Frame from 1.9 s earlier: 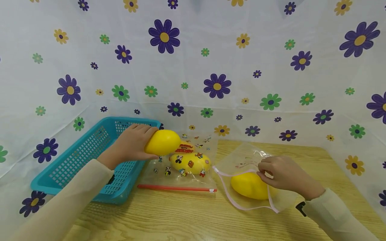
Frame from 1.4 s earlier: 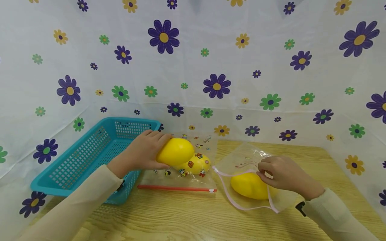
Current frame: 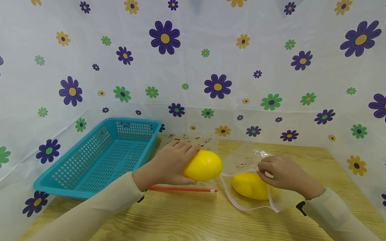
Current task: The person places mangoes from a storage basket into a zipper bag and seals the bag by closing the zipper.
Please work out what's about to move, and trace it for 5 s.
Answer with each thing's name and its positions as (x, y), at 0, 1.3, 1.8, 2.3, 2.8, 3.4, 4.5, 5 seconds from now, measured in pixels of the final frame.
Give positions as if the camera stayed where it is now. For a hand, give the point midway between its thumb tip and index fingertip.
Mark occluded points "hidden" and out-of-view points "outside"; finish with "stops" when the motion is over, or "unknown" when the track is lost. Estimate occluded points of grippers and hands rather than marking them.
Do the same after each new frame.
yellow mango: (201, 166) (228, 188) (236, 198) (239, 200) (242, 197) (248, 195) (250, 192) (257, 191)
yellow mango: (253, 185) (253, 185) (253, 185) (253, 185) (253, 185) (252, 177) (255, 173) (255, 171)
left hand: (192, 163) (216, 184) (224, 193) (228, 194) (231, 193) (238, 190) (234, 187) (244, 186)

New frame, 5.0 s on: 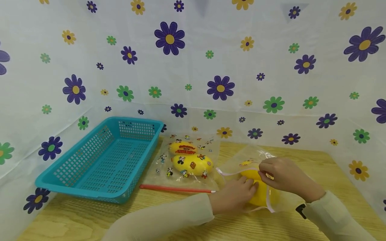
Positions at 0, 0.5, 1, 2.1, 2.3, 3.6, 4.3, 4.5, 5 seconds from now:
yellow mango: (259, 193) (261, 189) (260, 189) (251, 189) (252, 189) (259, 184) (257, 186) stops
yellow mango: (258, 173) (259, 168) (259, 168) (261, 170) (261, 170) (252, 163) stops
left hand: (246, 188) (242, 177) (234, 179) (214, 169) (213, 170) (214, 186) (210, 180) (210, 182) (206, 180)
right hand: (251, 171) (254, 171) (256, 172) (247, 194) (247, 197) (257, 202) (255, 196) (250, 209) (246, 210)

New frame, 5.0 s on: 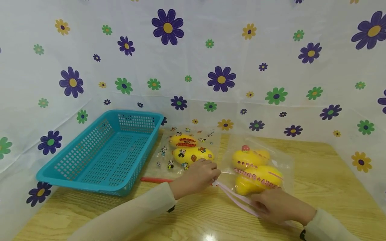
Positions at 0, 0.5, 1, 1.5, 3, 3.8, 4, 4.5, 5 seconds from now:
yellow mango: (259, 181) (261, 179) (264, 180) (264, 179) (263, 177) (258, 173) (256, 172) stops
yellow mango: (251, 159) (249, 159) (250, 161) (249, 160) (246, 159) (243, 161) stops
clear bag with pink zipper: (258, 174) (257, 173) (258, 172) (257, 171) (255, 167) (250, 167) stops
left hand: (207, 174) (211, 177) (216, 178) (216, 179) (215, 174) (206, 169) (204, 168) (211, 169) (216, 169)
right hand: (247, 203) (227, 184) (221, 181) (222, 181) (229, 178) (243, 175) (246, 176) stops

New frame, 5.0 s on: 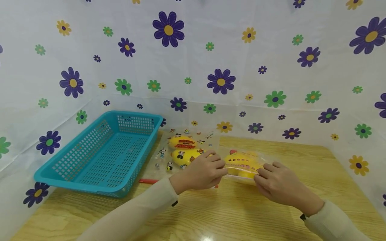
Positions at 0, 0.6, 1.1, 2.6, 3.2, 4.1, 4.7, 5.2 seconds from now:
yellow mango: (253, 174) (254, 177) (254, 174) (252, 180) (255, 177) (263, 166) stops
yellow mango: (241, 161) (241, 161) (241, 161) (240, 160) (241, 159) (249, 149) stops
clear bag with pink zipper: (249, 167) (250, 169) (249, 168) (250, 172) (251, 169) (257, 161) (257, 164) (258, 165)
left hand: (215, 170) (213, 171) (213, 171) (207, 184) (215, 189) (225, 173) (224, 183) (225, 185)
right hand: (248, 178) (257, 181) (267, 182) (271, 198) (266, 191) (275, 184) (271, 188) (271, 191)

